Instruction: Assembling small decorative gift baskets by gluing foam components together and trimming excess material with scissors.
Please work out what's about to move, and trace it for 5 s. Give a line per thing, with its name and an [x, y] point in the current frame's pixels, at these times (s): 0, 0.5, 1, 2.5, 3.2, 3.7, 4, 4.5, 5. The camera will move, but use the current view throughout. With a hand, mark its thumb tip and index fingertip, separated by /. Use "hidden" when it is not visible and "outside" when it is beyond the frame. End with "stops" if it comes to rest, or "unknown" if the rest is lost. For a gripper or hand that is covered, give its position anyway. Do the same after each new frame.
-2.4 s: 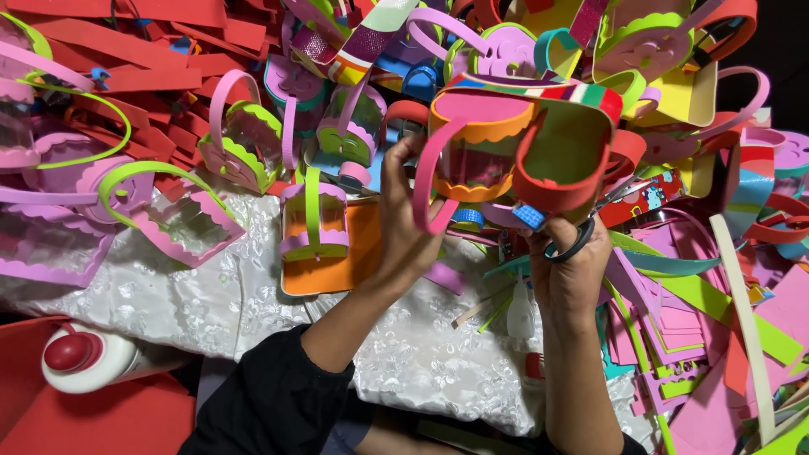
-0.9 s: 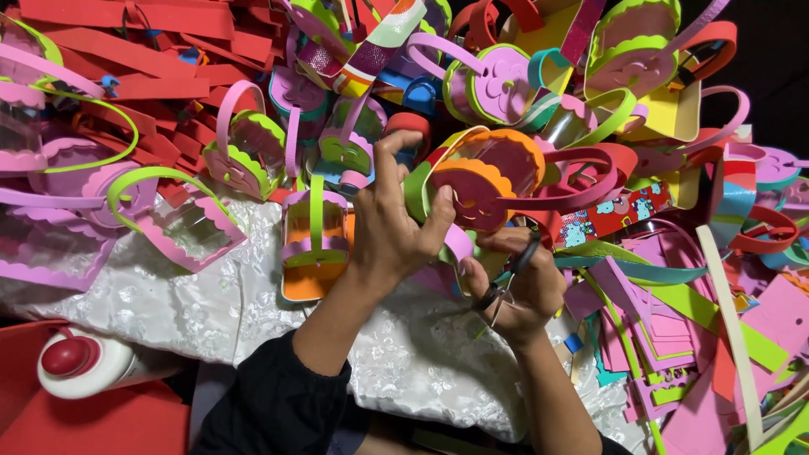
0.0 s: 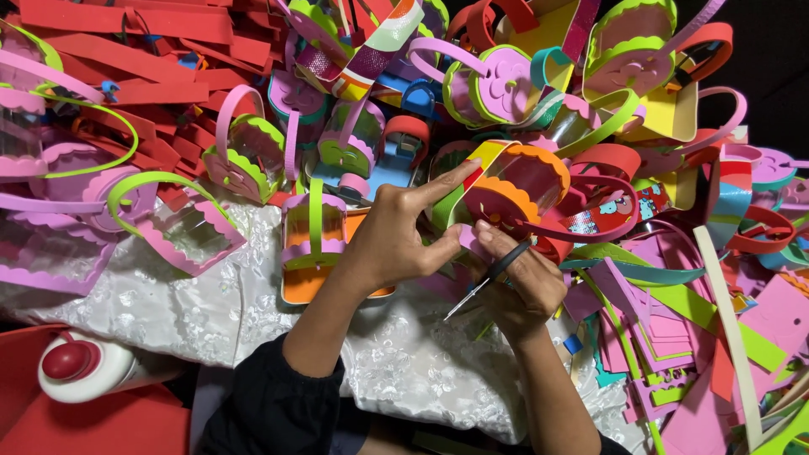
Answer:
foam basket set with orange scalloped cup and striped tray: [508, 192] [514, 195] [515, 192] [504, 193] [493, 203] stops
small black-handled scissors: [484, 281] [467, 276] [468, 269] [513, 287] [512, 279] [471, 276] [471, 269] stops
short lilac foam strip: [468, 238] [460, 235] [462, 235] [486, 237] [474, 221] [441, 176] [438, 170] [454, 187] [451, 187]
left hand: [450, 239]/[478, 170] [442, 238]/[481, 170] [446, 238]/[478, 171] [476, 228]/[464, 241] [466, 240]/[471, 216] [433, 184]/[433, 156] [433, 187]/[428, 148] [444, 201]/[445, 162] [442, 201]/[443, 161]
right hand: [464, 263]/[473, 239] [471, 246]/[457, 235] [471, 239]/[466, 241] [478, 249]/[499, 249] [473, 248]/[495, 246] [434, 314]/[435, 256] [444, 294]/[431, 270] [447, 290]/[437, 277] [438, 287]/[446, 286]

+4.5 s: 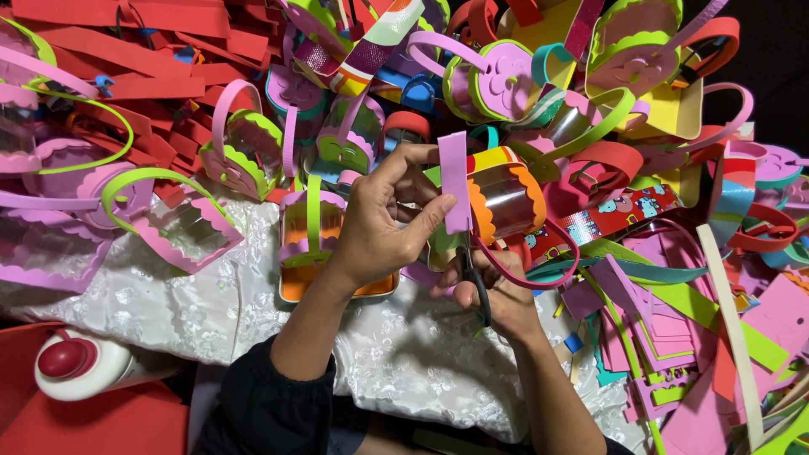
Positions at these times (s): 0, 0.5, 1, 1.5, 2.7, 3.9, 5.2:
short lilac foam strip: [455, 183] [452, 183] [453, 194] [452, 200] [453, 222] [461, 238] [452, 263]
left hand: [445, 198]/[446, 158] [443, 198]/[445, 157] [447, 212]/[450, 173] [451, 220]/[456, 183] [455, 223]/[452, 166] [455, 227]/[451, 228] [445, 260]/[438, 262]
right hand: [448, 288]/[438, 275] [438, 285]/[447, 284] [429, 290]/[443, 285] [425, 288]/[439, 290] [429, 291]/[446, 292] [431, 295]/[447, 297] [419, 310]/[442, 299]

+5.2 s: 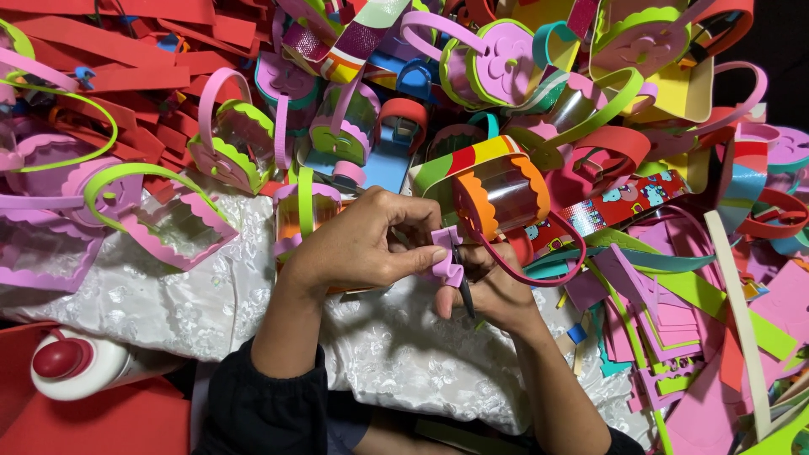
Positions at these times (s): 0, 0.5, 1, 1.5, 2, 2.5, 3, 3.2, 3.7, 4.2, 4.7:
small black-handled scissors: [461, 278] [459, 277] [462, 312] [465, 337] stops
short lilac foam strip: [447, 255] [444, 262] [388, 220] [416, 160] [412, 146] [443, 162] [470, 217] [478, 231] stops
small white glue bottle: hidden hidden hidden hidden hidden [610, 350] [607, 247] [589, 256] [581, 257] [585, 260] [590, 265]
left hand: [440, 253]/[433, 255] [435, 262]/[431, 264] [397, 207]/[393, 213] [412, 158]/[401, 162] [400, 152]/[409, 152] [446, 192]/[424, 120] [464, 225]/[473, 204] [469, 236]/[481, 219] stops
right hand: [415, 304]/[439, 292] [433, 294]/[446, 280] [472, 332]/[470, 320] [519, 341]/[495, 350] [494, 318]/[546, 339] [602, 366]/[594, 339] [632, 244]/[612, 227] [611, 251]/[593, 239] [597, 250]/[583, 237] [598, 255]/[586, 242] [602, 260]/[590, 248]

